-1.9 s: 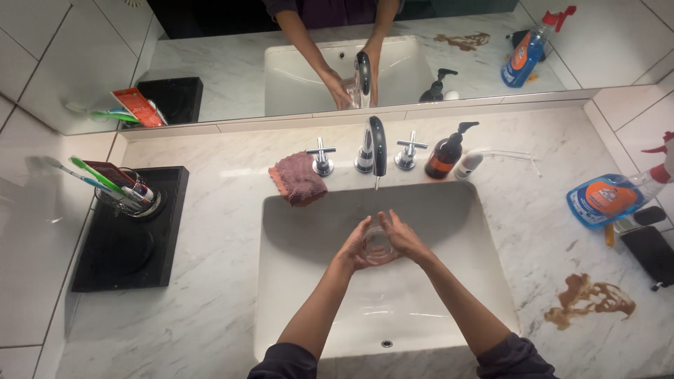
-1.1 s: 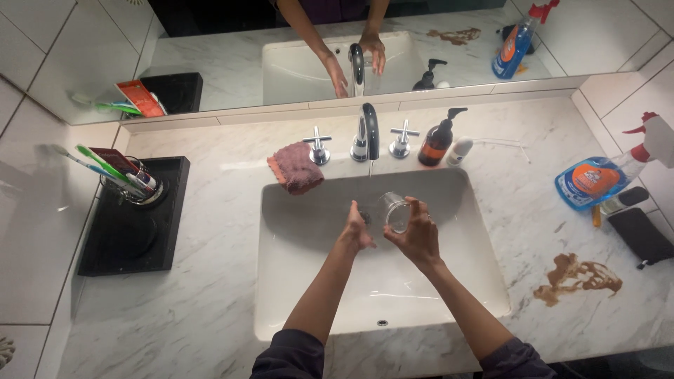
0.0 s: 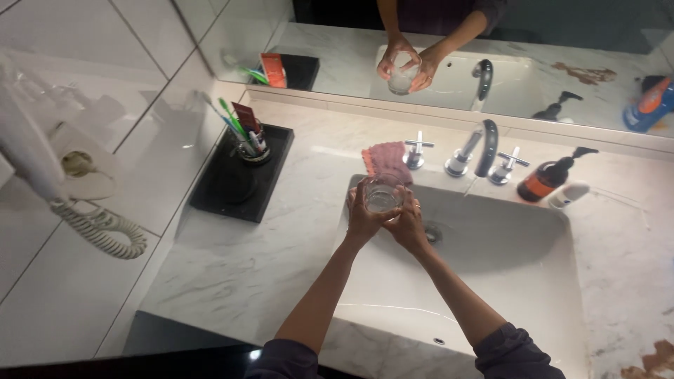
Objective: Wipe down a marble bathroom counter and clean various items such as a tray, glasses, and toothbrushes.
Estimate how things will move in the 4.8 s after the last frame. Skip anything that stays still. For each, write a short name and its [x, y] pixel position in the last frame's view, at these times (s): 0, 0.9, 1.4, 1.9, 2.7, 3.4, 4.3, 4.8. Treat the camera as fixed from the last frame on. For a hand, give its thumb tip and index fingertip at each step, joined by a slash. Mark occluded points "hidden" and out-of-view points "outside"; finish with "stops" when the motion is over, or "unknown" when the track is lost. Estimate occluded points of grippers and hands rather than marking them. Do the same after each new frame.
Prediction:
clear drinking glass: [383, 196] [228, 167] [228, 171] stops
orange disposable razor: outside outside outside outside outside outside outside [528, 229]
left hand: [402, 212]/[374, 177] [252, 173]/[214, 156] [253, 178]/[208, 163] [301, 183]/[271, 178] [548, 253]/[550, 253] [631, 279]/[638, 274] [627, 278]/[620, 277] [518, 234]/[514, 227]
right hand: [375, 219]/[398, 184] [242, 188]/[244, 155] [242, 188]/[244, 156] [334, 178]/[336, 175] [567, 261]/[568, 261] outside [649, 295]/[633, 299] [527, 245]/[526, 243]

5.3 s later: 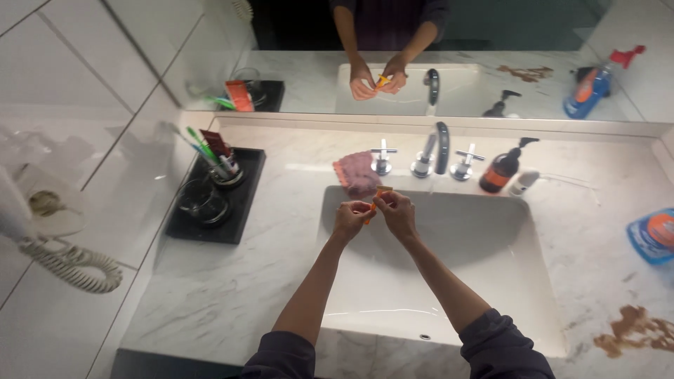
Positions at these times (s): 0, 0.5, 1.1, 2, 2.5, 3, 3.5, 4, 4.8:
orange disposable razor: [376, 202] [271, 178] [202, 180] [208, 192] [208, 192] [208, 192] [208, 192] [208, 192] hidden
left hand: [378, 210]/[373, 207] [291, 208]/[287, 207] [229, 214]/[234, 215] [279, 191]/[285, 192] [394, 186]/[397, 187] [437, 193]/[439, 194] [442, 192]/[444, 195] [463, 199]/[460, 199] [593, 252]/[593, 249]
right hand: [375, 196]/[377, 197] [270, 176]/[274, 175] [195, 175]/[202, 174] [293, 182]/[296, 182] [433, 182]/[433, 187] [468, 167]/[483, 151] [463, 157]/[481, 157] [474, 192]/[486, 177] [663, 292]/[666, 293]

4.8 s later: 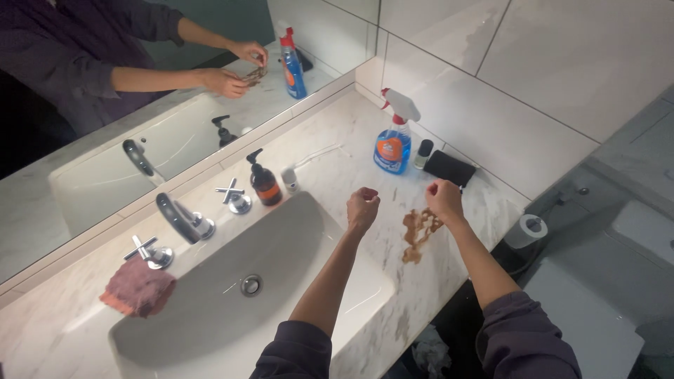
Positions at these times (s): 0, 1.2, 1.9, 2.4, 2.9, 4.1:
black drawstring pouch: [450, 168] [405, 175] [389, 176] [387, 177] [383, 179] [334, 201]
small glass bottle with black cap: [423, 154] [423, 154] [429, 157] [428, 155] [396, 161] hidden
left hand: [376, 197]/[375, 193] [421, 196]/[394, 152] [406, 187]/[387, 171] [404, 186]/[388, 173] [401, 185]/[383, 176] [284, 186]/[307, 185]
right hand: [425, 192]/[426, 191] [411, 166]/[414, 164] [424, 156]/[437, 139] [430, 143]/[438, 150] [389, 154]/[399, 150] [354, 166]/[350, 176]

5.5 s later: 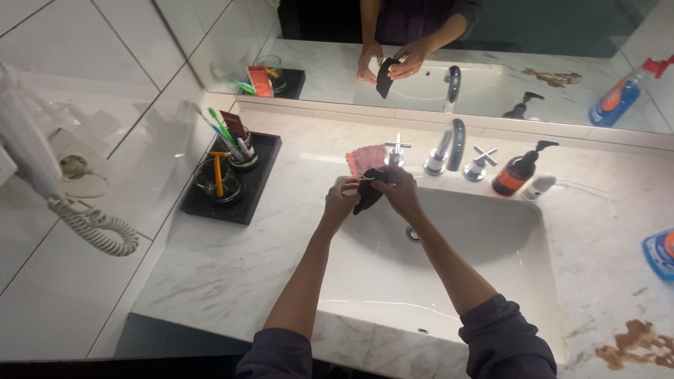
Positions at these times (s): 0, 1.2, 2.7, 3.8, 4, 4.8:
black drawstring pouch: [369, 189] [193, 192] [204, 195] [198, 194] stops
left hand: [358, 188]/[359, 180] [208, 193]/[200, 191] [215, 203]/[196, 195] [265, 193]/[262, 195] [325, 189]/[323, 192] [499, 196]/[498, 195]
right hand: [374, 183]/[377, 171] [197, 184]/[184, 178] [234, 204]/[246, 175] [282, 192]/[285, 191] [331, 190]/[331, 192] [522, 197]/[531, 200]

